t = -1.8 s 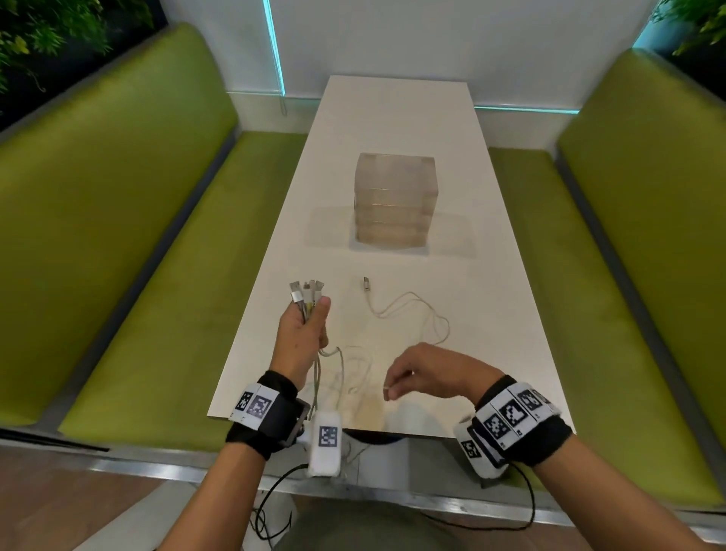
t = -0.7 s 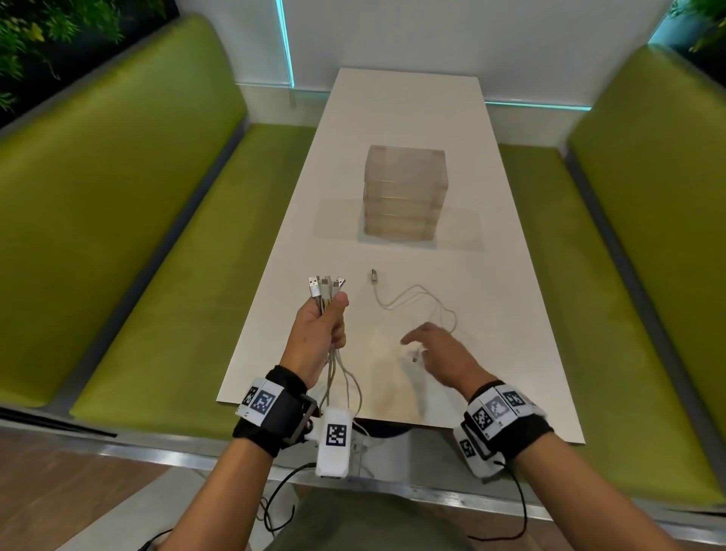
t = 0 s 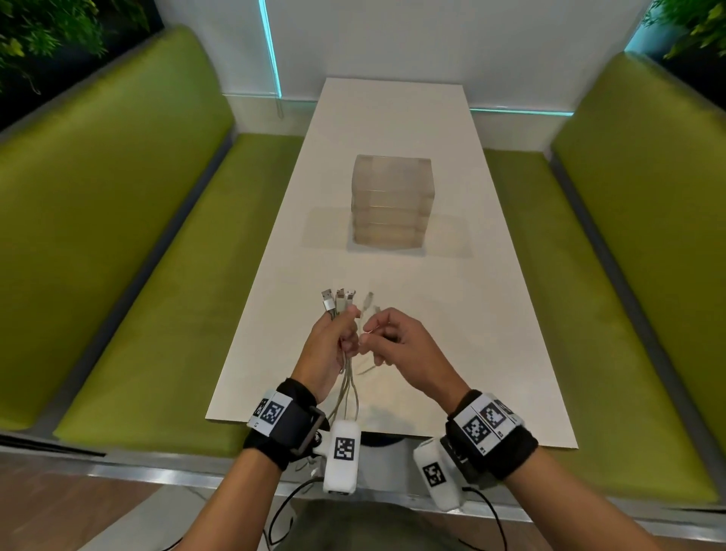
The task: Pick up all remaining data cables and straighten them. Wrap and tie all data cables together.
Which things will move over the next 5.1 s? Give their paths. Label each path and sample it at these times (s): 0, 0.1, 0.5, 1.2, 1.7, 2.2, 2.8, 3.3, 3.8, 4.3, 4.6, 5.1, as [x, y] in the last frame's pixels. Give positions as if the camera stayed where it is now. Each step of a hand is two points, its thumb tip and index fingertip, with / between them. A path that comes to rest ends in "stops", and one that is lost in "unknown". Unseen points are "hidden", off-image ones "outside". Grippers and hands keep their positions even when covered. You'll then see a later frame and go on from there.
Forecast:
bundle of white data cables: [345, 347] [345, 346] [317, 338] [306, 351] [367, 341] [380, 354] [396, 342] [393, 321] [370, 366] [402, 315] [391, 328] [415, 299]
single white data cable: [369, 335] [367, 357] [357, 342] [342, 398] hidden hidden hidden hidden hidden hidden hidden hidden
left hand: [354, 308]/[359, 317] [362, 309]/[365, 318] [310, 295]/[317, 299] [284, 282]/[289, 301] [386, 317]/[386, 319] [406, 337]/[401, 316] [403, 346]/[372, 299] [396, 330]/[398, 358] [396, 347]/[386, 372] [389, 348]/[388, 372] [418, 351]/[413, 307] [423, 314]/[427, 328]
right hand: [364, 338]/[366, 334] [357, 340]/[362, 336] [369, 355]/[364, 372] [365, 450]/[357, 451] [342, 390]/[339, 386] [383, 343]/[375, 329] [388, 298]/[371, 315] [395, 290]/[390, 303] [410, 344]/[407, 352] [430, 281]/[438, 292] [424, 292]/[427, 307] [440, 265]/[454, 280]

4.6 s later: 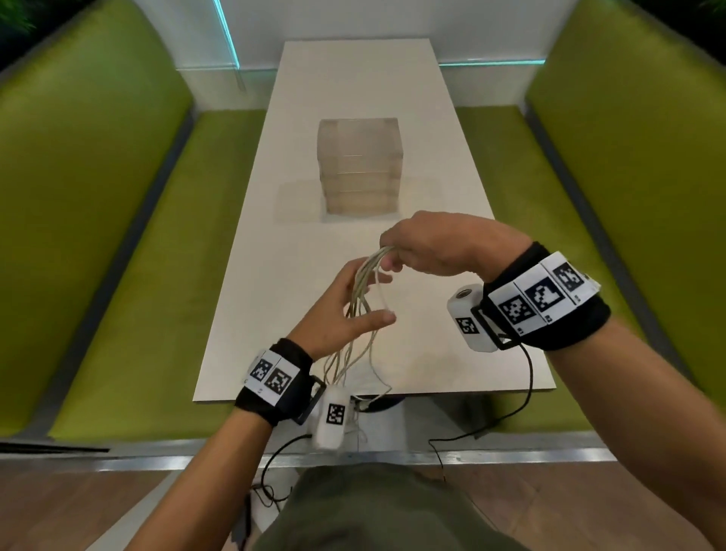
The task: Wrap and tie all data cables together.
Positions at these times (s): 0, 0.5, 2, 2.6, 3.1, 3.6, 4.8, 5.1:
bundle of white data cables: [361, 290] [382, 258] [356, 284] [363, 305] [366, 311] [388, 218] [371, 304] [370, 344]
left hand: [390, 310]/[383, 268] [392, 273]/[397, 286] [340, 248]/[371, 250] [351, 235]/[369, 273] [362, 237]/[372, 278] [387, 319]/[389, 338] [329, 269]/[381, 344] [391, 297]/[390, 363]
right hand: [391, 250]/[396, 265] [401, 219]/[417, 234] [348, 300]/[356, 312] [357, 303]/[359, 332] [356, 305]/[357, 333] [384, 226]/[378, 253] [389, 304]/[401, 317] [396, 333]/[405, 348]

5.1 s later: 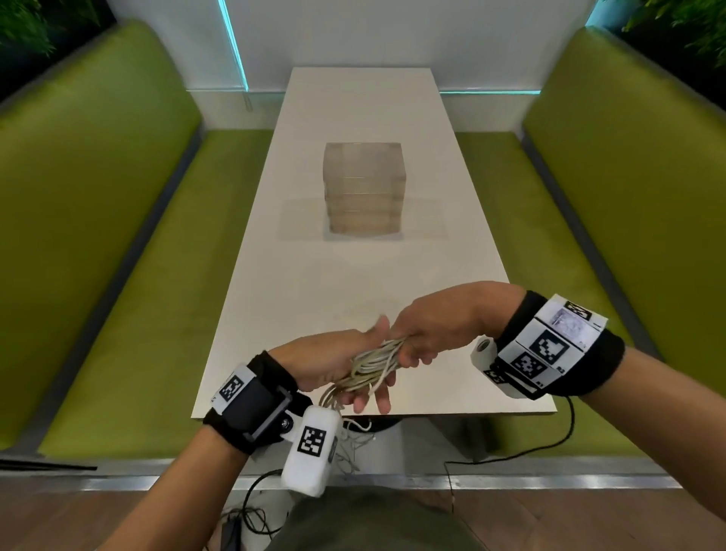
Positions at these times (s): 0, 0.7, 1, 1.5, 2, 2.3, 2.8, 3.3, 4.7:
bundle of white data cables: [374, 364] [385, 369] [381, 373] [386, 366] [382, 286] [381, 264] [354, 292] [350, 307] [372, 300]
left hand: [397, 318]/[394, 383] [397, 340]/[389, 389] [395, 337]/[386, 393] [395, 332]/[395, 391] [372, 328]/[389, 350] [364, 312]/[379, 331] [324, 281]/[353, 275] [319, 282]/[339, 279] [377, 315]/[355, 259]
right hand: [400, 353]/[409, 368] [399, 378]/[396, 391] [389, 384]/[403, 390] [395, 383]/[401, 382] [393, 304]/[423, 300] [388, 279]/[420, 284] [345, 308]/[365, 300] [338, 336]/[350, 334] [350, 316]/[364, 347]

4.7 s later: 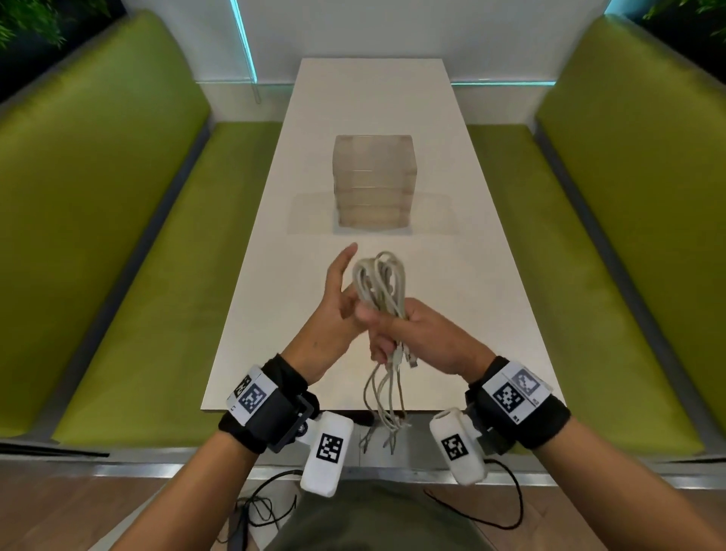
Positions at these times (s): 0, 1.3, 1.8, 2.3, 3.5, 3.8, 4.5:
bundle of white data cables: [383, 295] [407, 316] [393, 374] [400, 362] [380, 293] [354, 307] [351, 315]
left hand: [389, 311]/[366, 254] [393, 338]/[406, 367] [392, 321]/[419, 401] [412, 374]/[399, 398] [344, 298]/[365, 293] [327, 291]/[355, 283] [367, 299]/[357, 273]
right hand: [361, 311]/[374, 343] [414, 361]/[412, 357] [418, 375]/[412, 370] [409, 384]/[396, 387] [375, 311]/[378, 318] [346, 326]/[354, 314] [344, 354]/[345, 350]

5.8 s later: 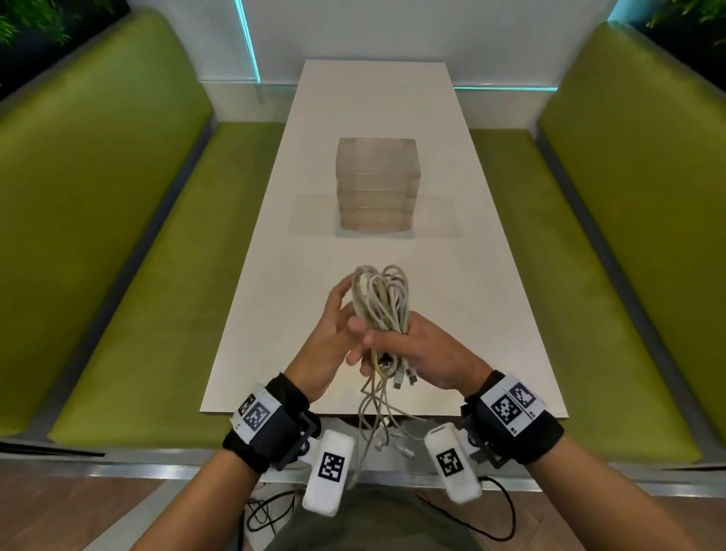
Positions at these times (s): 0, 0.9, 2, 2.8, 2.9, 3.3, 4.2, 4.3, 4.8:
bundle of white data cables: [383, 309] [419, 255] [407, 321] [397, 366] [396, 370] [391, 359] [408, 270] [398, 279] [398, 258]
left hand: [373, 321]/[366, 279] [390, 323]/[403, 351] [399, 341]/[402, 368] [415, 393]/[416, 373] [412, 392]/[413, 373] [407, 396]/[402, 339] [383, 339]/[379, 310] [400, 334]/[382, 283] [374, 299]/[383, 323]
right hand: [362, 335]/[352, 342] [384, 273]/[389, 286] [407, 360]/[401, 335] [410, 380]/[404, 370] [409, 385]/[406, 376] [407, 358]/[402, 349] [425, 286]/[429, 284] [415, 291]/[420, 288] [410, 280]/[417, 279]

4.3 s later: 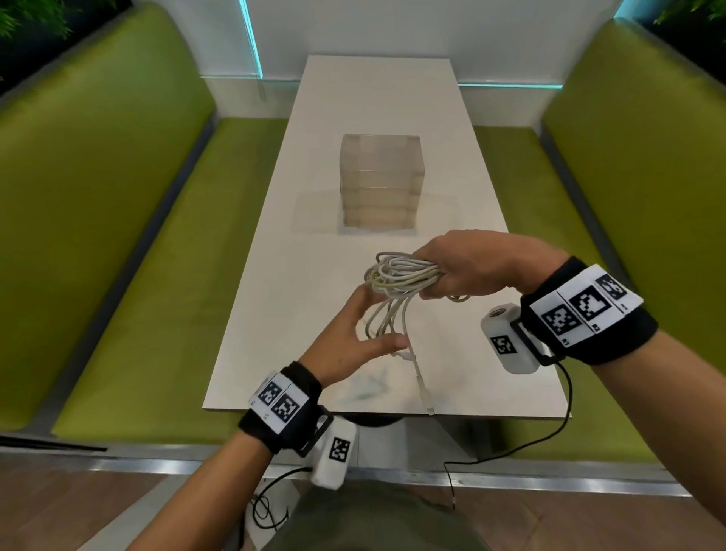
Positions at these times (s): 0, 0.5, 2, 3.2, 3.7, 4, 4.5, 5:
bundle of white data cables: [403, 277] [404, 256] [358, 309] [402, 279] [394, 328] [397, 323] [369, 318] [351, 315]
left hand: [405, 333]/[387, 282] [379, 298]/[388, 322] [385, 319]/[354, 272] [402, 342]/[405, 366] [403, 358]/[398, 372] [392, 345]/[390, 337] [401, 319]/[377, 280] [371, 298]/[362, 297]
right hand: [420, 290]/[425, 287] [415, 279]/[422, 277] [359, 346]/[357, 321] [382, 305]/[396, 311] [399, 367]/[401, 358] [395, 367]/[393, 350] [362, 367]/[340, 345] [346, 349]/[335, 338]

